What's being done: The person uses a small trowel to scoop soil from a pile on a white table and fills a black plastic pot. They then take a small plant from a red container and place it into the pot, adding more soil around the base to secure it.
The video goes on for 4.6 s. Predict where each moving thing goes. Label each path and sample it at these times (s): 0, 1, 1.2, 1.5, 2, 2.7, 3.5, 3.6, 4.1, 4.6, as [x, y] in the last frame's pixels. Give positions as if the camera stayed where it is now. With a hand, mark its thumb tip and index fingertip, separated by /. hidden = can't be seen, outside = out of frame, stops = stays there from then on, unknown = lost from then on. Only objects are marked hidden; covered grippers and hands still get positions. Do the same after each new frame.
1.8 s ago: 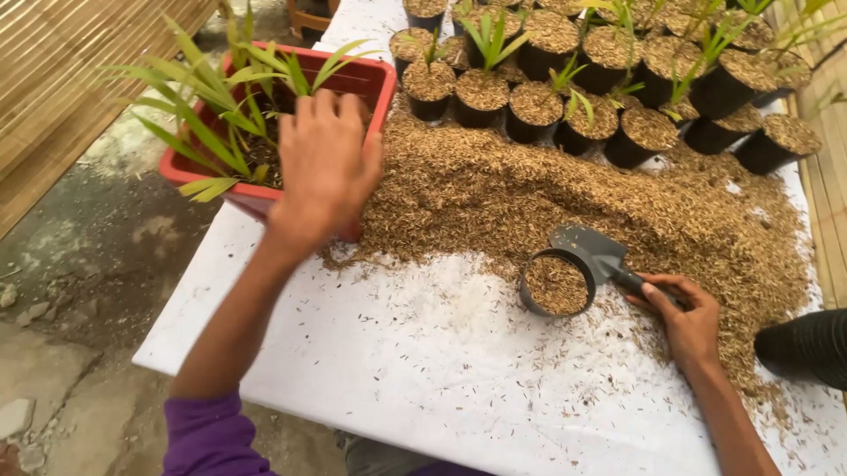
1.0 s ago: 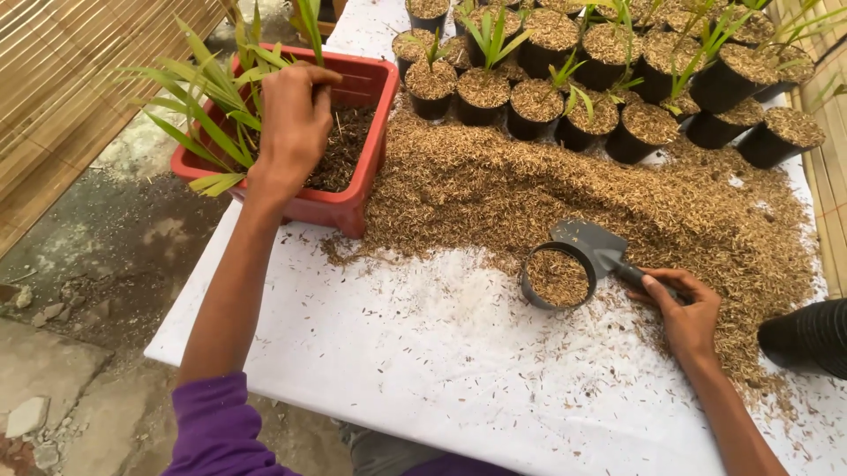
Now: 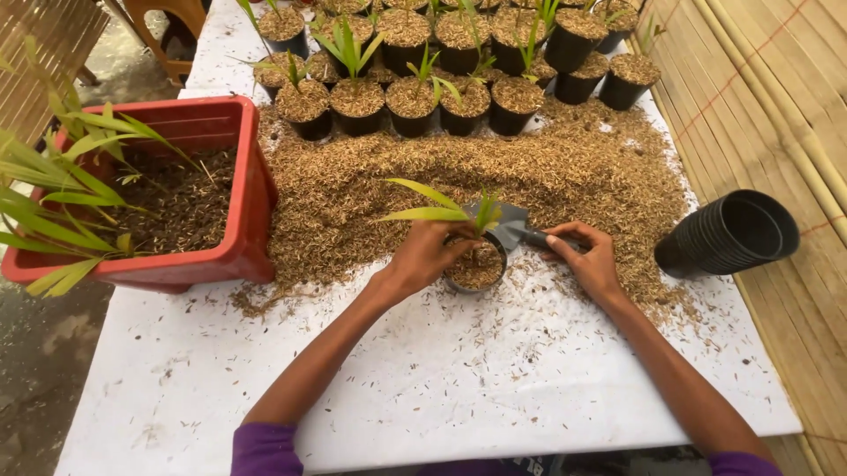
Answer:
dark gray garden trowel: [521, 231] [591, 240] [591, 262] [560, 241] [506, 215] [554, 214] [558, 212] [565, 219] [560, 236] [586, 220]
green seedling with long leaves: [467, 219] [476, 238] [474, 243] [466, 235] [464, 239] [470, 244] [470, 235] [464, 230] [475, 234] [474, 232]
left hand: [473, 251]/[476, 241] [466, 254]/[474, 244] [467, 253]/[474, 253] [467, 263]/[468, 256] [465, 261]/[463, 256] [468, 255]/[473, 251] [467, 257]/[469, 244] [461, 257]/[466, 243] [462, 255]/[469, 239] [469, 252]/[473, 232]
right hand: [543, 246]/[544, 236] [631, 249]/[611, 244] [619, 277]/[608, 269] [580, 261]/[578, 250] [528, 228]/[524, 212] [579, 226]/[569, 206] [592, 229]/[580, 210] [597, 233]/[583, 218] [592, 247]/[575, 230] [617, 225]/[617, 227]

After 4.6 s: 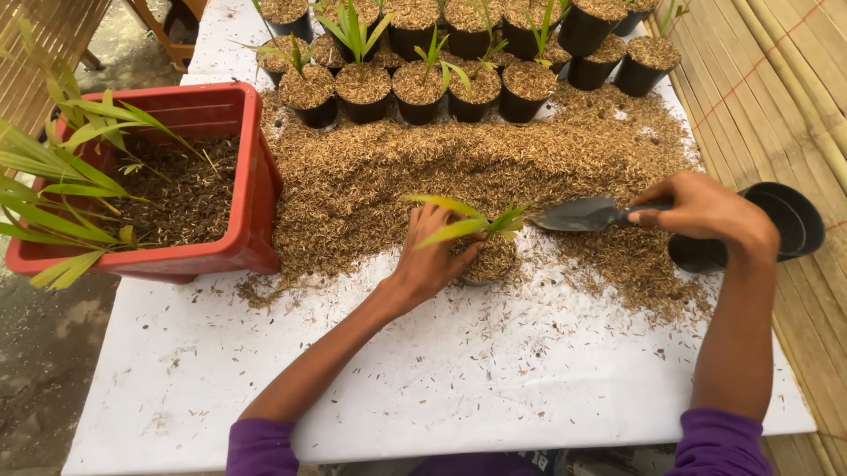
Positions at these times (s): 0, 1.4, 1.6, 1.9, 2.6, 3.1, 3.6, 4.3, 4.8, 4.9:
dark gray garden trowel: [602, 214] [546, 197] [545, 199] [543, 193] [528, 216] [525, 220] [589, 199] [506, 208] [584, 197] [588, 206]
green seedling with long leaves: [486, 225] [476, 227] [479, 231] [479, 230] [479, 232] [482, 234] [467, 226] [469, 240] stops
left hand: [481, 245]/[485, 225] [487, 242]/[489, 235] [485, 248]/[483, 237] [485, 243]/[485, 235] [479, 245]/[474, 249] [485, 249]/[469, 259] [481, 283]/[487, 218] [481, 304]/[488, 214] [481, 266]/[491, 212] [481, 253]/[489, 226]
right hand: [635, 220]/[634, 221] [580, 207]/[564, 190] [581, 210]/[564, 191] [581, 208]/[564, 180] [565, 221]/[548, 210] [560, 228]/[542, 214] [629, 203]/[615, 211] [522, 217]/[515, 206] [621, 197]/[604, 187] [631, 203]/[608, 193]

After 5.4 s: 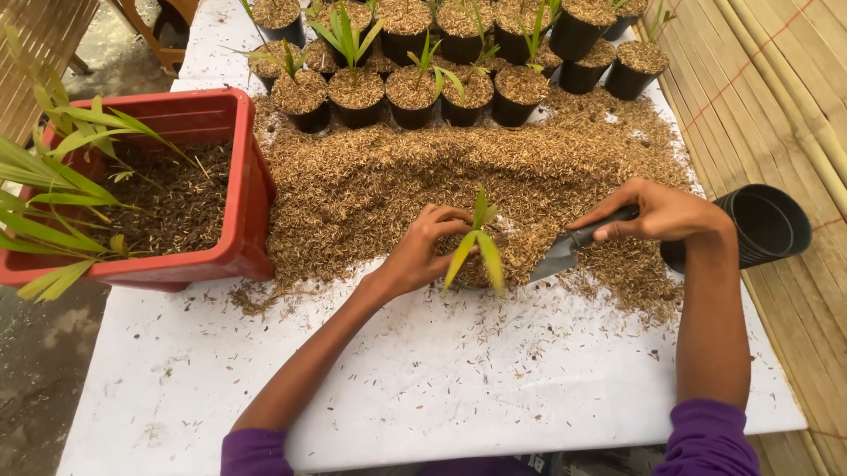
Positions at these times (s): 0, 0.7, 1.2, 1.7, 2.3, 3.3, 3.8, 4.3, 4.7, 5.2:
dark gray garden trowel: [565, 247] [563, 255] [551, 248] [549, 244] [553, 240] [584, 210] [508, 201] [558, 199] [558, 204] [556, 207]
green seedling with long leaves: [476, 234] [478, 241] [477, 245] [479, 247] [479, 253] [474, 249] [468, 244] [461, 228] [468, 207] [483, 199]
left hand: [475, 256]/[478, 237] [471, 258]/[475, 246] [469, 258]/[473, 249] [469, 261]/[473, 246] [470, 268]/[478, 239] [462, 297]/[468, 229] [454, 293]/[463, 225] [440, 259]/[456, 227] [431, 243]/[444, 218] [440, 244]/[448, 215]
right hand: [600, 241]/[575, 233] [603, 243]/[575, 245] [592, 241]/[570, 233] [594, 234]/[569, 231] [598, 230]/[575, 227] [619, 205]/[604, 208] [547, 208]/[536, 194] [599, 198]/[584, 193] [597, 204]/[583, 196] [597, 208]/[580, 198]

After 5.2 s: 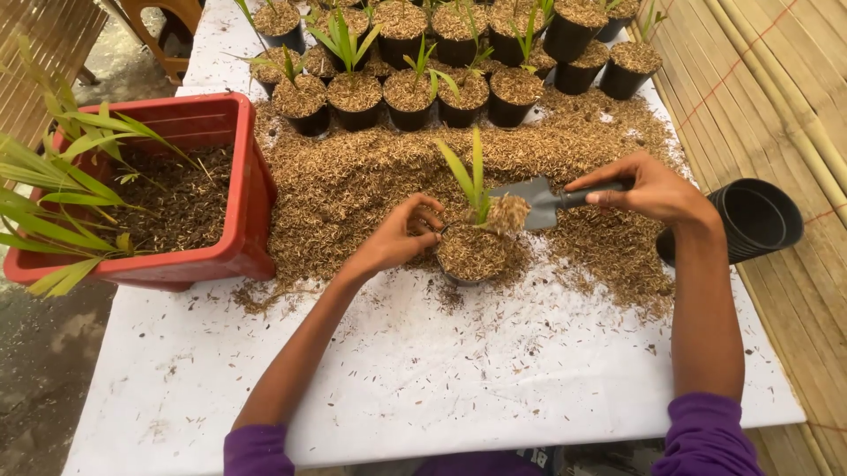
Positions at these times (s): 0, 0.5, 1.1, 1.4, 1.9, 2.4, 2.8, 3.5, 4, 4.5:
dark gray garden trowel: [548, 202] [564, 191] [555, 220] [552, 224] [541, 233] [550, 227] [545, 211] [568, 198] [577, 256] [542, 290]
small black plastic pot: [471, 255] [469, 255] [469, 256] [467, 256] [466, 256] [466, 255] [470, 252] [473, 250] [469, 256] [453, 237]
green seedling with long leaves: [476, 196] [485, 195] [480, 195] [472, 194] [470, 195] [476, 193] [482, 196] [494, 194] [492, 201] [473, 179]
left hand: [435, 240]/[443, 213] [452, 238]/[453, 212] [439, 246]/[455, 223] [436, 247]/[453, 223] [435, 249]/[452, 223] [451, 281]/[457, 225] [444, 269]/[455, 215] [435, 303]/[452, 278] [467, 302]/[460, 207] [459, 270]/[440, 191]
right hand: [587, 202]/[572, 194] [604, 193]/[589, 184] [599, 210]/[577, 209] [592, 214]/[573, 209] [581, 222]/[562, 219] [590, 214]/[572, 212] [583, 209]/[565, 203] [608, 195]/[592, 192] [617, 229]/[603, 243] [562, 259]/[547, 269]

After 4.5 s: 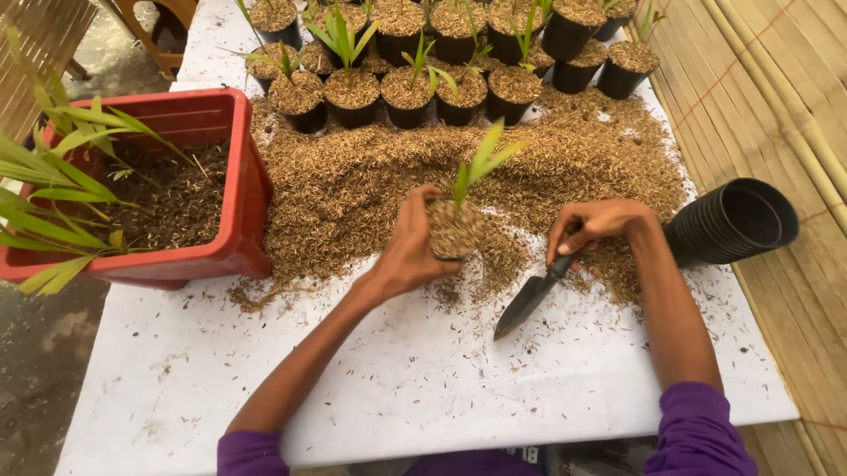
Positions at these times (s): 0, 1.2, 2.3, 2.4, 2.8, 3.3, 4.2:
dark gray garden trowel: [540, 287] [481, 218] [519, 209] [517, 209] [515, 202] [513, 207] [496, 230]
small black plastic pot: [451, 233] [395, 187] [453, 254] stops
green seedling with long leaves: [472, 175] [398, 113] [486, 209] [487, 209] [491, 221] [484, 243] [453, 257]
left hand: [458, 266]/[438, 187] [423, 214]/[371, 144] [476, 283]/[435, 218] [474, 283]/[433, 217] [469, 284]/[428, 217] [455, 283]/[424, 215] [425, 265]/[412, 213]
right hand: [560, 256]/[545, 265] [518, 218]/[501, 209] [554, 223]/[542, 206] [556, 225]/[545, 208] [550, 232]/[540, 216] [546, 232]/[538, 214] [538, 248]/[527, 234]

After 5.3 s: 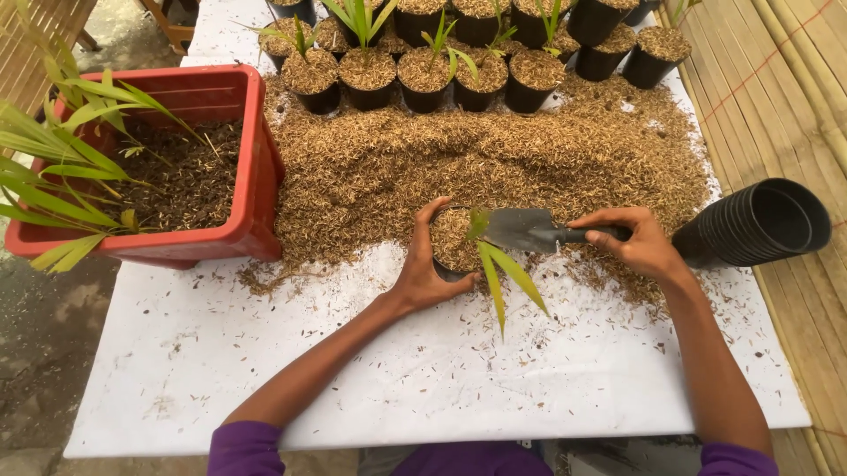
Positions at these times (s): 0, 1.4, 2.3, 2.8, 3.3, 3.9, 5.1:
dark gray garden trowel: [545, 233] [547, 236] [547, 247] [544, 246] [543, 250] [570, 226] [535, 222]
small black plastic pot: [462, 245] [463, 243] [462, 246] [461, 248] [462, 248] [463, 244] [437, 227]
green seedling with long leaves: [486, 249] [505, 210] [485, 188] [466, 179] [449, 184] [443, 190] [405, 176]
left hand: [482, 280]/[445, 200] [481, 276]/[446, 207] [481, 276]/[447, 211] [479, 278]/[449, 213] [479, 281]/[450, 207] [486, 276]/[458, 213] [464, 249]/[425, 199]
right hand: [589, 236]/[576, 227] [588, 243]/[577, 234] [590, 251]/[577, 244] [586, 251]/[572, 242] [585, 251]/[571, 243] [608, 224]/[598, 216] [569, 237]/[561, 224]

